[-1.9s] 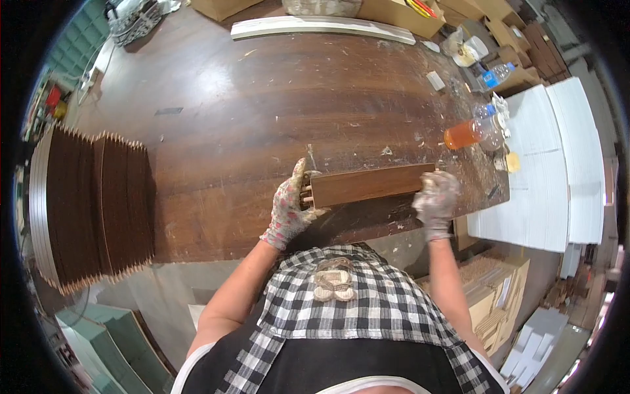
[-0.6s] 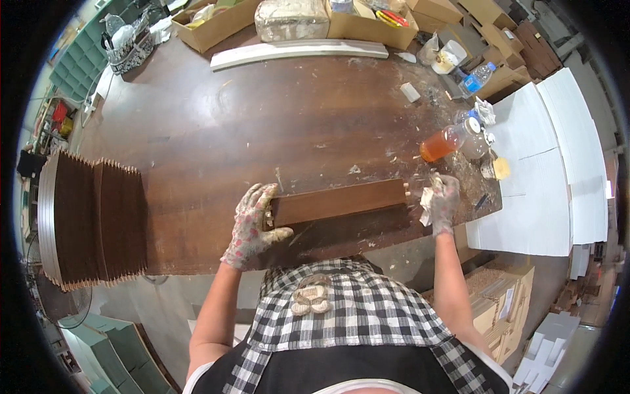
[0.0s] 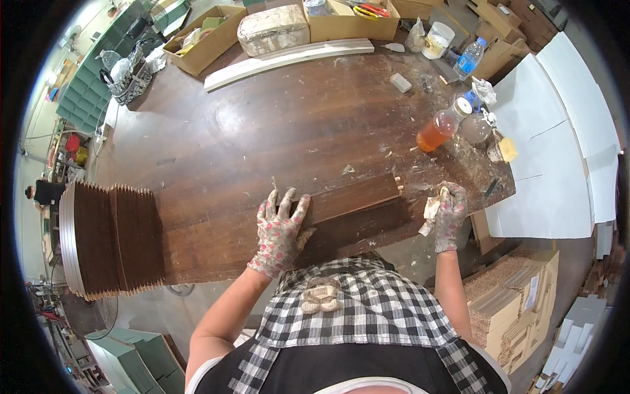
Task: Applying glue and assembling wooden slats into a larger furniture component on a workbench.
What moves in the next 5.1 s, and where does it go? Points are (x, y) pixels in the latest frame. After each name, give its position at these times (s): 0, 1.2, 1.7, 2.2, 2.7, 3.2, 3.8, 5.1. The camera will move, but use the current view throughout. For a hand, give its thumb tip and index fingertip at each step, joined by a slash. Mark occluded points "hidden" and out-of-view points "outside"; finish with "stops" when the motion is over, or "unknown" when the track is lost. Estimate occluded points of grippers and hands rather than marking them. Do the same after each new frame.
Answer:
bundle of brown wooden slats: (337, 201) (339, 205) (334, 201) (337, 205) (329, 200) (339, 204) (322, 209) (339, 204)
stained white rag: (431, 210) (451, 110) (489, 142) (498, 146) (459, 147) (287, 222) (371, 197) (287, 221)
plastic bottle of amber liquid: (440, 128) (440, 133) (451, 125) (464, 133) (452, 138) (459, 139) stops
left hand: (302, 227)/(308, 196) (304, 231)/(294, 196) (304, 228)/(294, 194) (303, 229)/(293, 198) (292, 231)/(257, 191) (303, 229)/(284, 202) (302, 232)/(285, 204) (307, 228)/(289, 202)
right hand: (443, 190)/(444, 186) (442, 107)/(451, 94) (483, 123)/(484, 119) (494, 127)/(500, 118) (460, 132)/(461, 117) (291, 224)/(291, 220) (357, 194)/(357, 191) (291, 222)/(289, 217)

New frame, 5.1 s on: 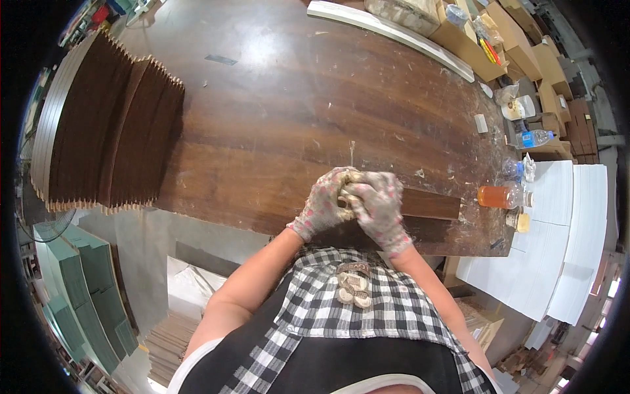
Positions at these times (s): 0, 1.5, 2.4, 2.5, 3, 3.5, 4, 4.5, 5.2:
bundle of brown wooden slats: (408, 202) (417, 205) (414, 202) (415, 201) (419, 203) (419, 204) (414, 203) (399, 197) (125, 127)
stained white rag: (350, 194) (431, 208) (442, 207) (427, 214) (441, 198) (453, 210) (445, 213) (455, 227) (428, 195)
left hand: (362, 209)/(358, 175) (392, 220)/(410, 189) (391, 219)/(410, 188) (391, 217)/(409, 186) (390, 214)/(409, 185) (393, 214)/(411, 185) (400, 213)/(414, 183) (394, 203)/(405, 174) (137, 131)/(117, 123)
right hand: (353, 197)/(356, 191) (431, 206)/(434, 207) (444, 204)/(447, 204) (427, 213)/(430, 213) (444, 194)/(445, 196) (460, 203)/(457, 202) (452, 205)/(452, 202) (474, 210)/(477, 201) (436, 177)/(434, 168)

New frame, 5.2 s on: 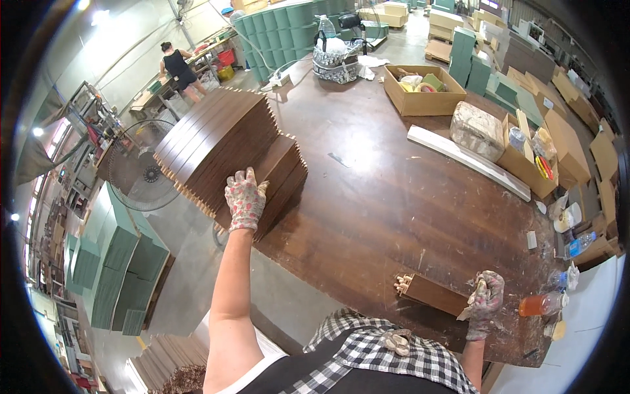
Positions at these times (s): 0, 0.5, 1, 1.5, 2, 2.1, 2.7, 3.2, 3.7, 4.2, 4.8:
bundle of brown wooden slats: (438, 295) (438, 295) (443, 297) (446, 303) (441, 305) (442, 304) (464, 304) stops
stained white rag: (474, 299) (466, 307) (458, 300) (496, 333) (434, 301) (472, 318) (556, 300) (547, 316) (525, 343) (543, 331) (534, 338)
plastic bottle of amber liquid: (541, 304) (541, 304) (541, 304) (541, 304) (541, 304) (541, 304) (539, 305) (540, 309) (532, 318) (544, 310) (542, 296)
left hand: (264, 185)/(249, 170) (259, 183)/(253, 167) (395, 295)/(402, 246) (411, 301)/(420, 272) (406, 303)/(414, 277) (406, 304)/(414, 278) (442, 269)/(456, 249) (519, 317)/(538, 286) (517, 318)/(535, 301) (531, 306)/(546, 293) (494, 294)/(510, 270)
right hand: (482, 284)/(482, 276) (474, 290)/(475, 284) (463, 286)/(466, 281) (506, 318)/(509, 315) (431, 302)/(433, 299) (473, 312)/(475, 311) (558, 293)/(565, 289) (551, 313)/(558, 309) (539, 338)/(543, 334) (556, 325)/(557, 323) (547, 327)/(550, 321)

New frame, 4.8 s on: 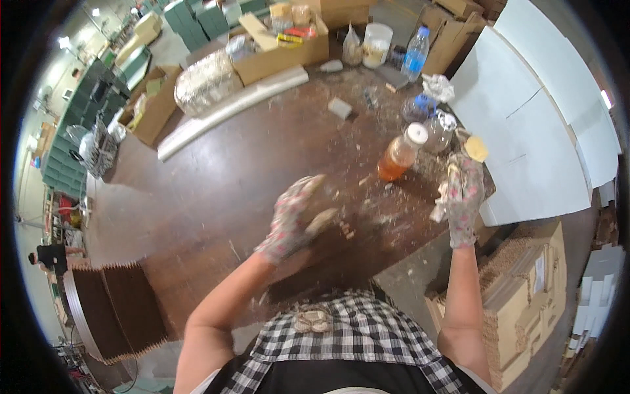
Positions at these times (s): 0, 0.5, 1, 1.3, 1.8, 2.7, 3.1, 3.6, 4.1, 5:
bundle of brown wooden slats: (293, 262) (302, 257) (301, 254) (299, 255) (298, 256) (280, 264) (282, 261) (282, 261) (293, 256) (290, 258)
stained white rag: (443, 197) (348, 233) (348, 233) (344, 236) (380, 240) (348, 240) (271, 262) (248, 276) (373, 235) (319, 222)
left hand: (331, 212)/(322, 176) (312, 268)/(300, 236) (316, 267)/(304, 236) (316, 268)/(304, 237) (315, 267)/(303, 233) (265, 290)/(231, 258) (269, 287)/(230, 255) (267, 286)/(230, 256) (277, 279)/(267, 247) (277, 283)/(257, 252)
right hand: (450, 172)/(448, 163) (346, 232)/(347, 227) (347, 231)/(351, 229) (343, 236)/(346, 234) (377, 215)/(380, 213) (346, 231)/(346, 228) (272, 266)/(269, 262) (253, 279)/(250, 277) (373, 220)/(371, 215) (319, 220)/(319, 220)

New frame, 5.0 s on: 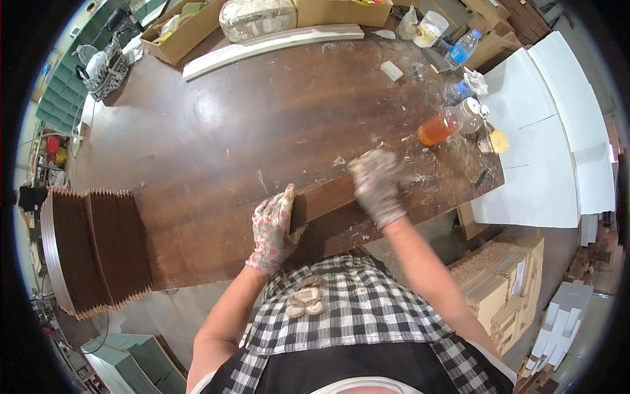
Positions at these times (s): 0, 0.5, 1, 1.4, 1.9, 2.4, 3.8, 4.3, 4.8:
stained white rag: (356, 168) (385, 178) (312, 201) (296, 219) (429, 184) (381, 161) (427, 181) (449, 183) (485, 173)
left hand: (300, 227)/(290, 187) (289, 235)/(254, 193) (298, 233)/(261, 190) (297, 231)/(263, 192) (298, 233)/(273, 187) (347, 205)/(337, 174) (347, 206)/(337, 176) (345, 208)/(336, 174) (342, 211)/(334, 177)
right hand: (357, 166)/(356, 166) (387, 168)/(387, 167) (309, 203)/(306, 200) (296, 223)/(295, 224) (432, 161)/(432, 160) (378, 153)/(381, 153) (431, 167)/(430, 168) (454, 161)/(454, 157) (495, 151)/(508, 151)

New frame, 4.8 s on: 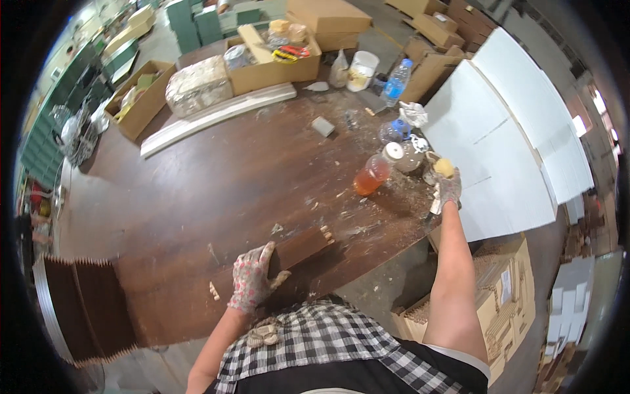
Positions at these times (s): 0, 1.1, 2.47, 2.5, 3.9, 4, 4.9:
stained white rag: (436, 198) (334, 228) (333, 226) (331, 229) (344, 241) (304, 245) (333, 229)
yellow wax block: (444, 167) (309, 217) (317, 208) (312, 212) (433, 165) stops
right hand: (443, 173)/(457, 168) (325, 225)/(321, 199) (325, 220)/(325, 193) (321, 221)/(321, 194) (342, 226)/(347, 221) (300, 243)/(306, 237) (330, 215)/(332, 213)

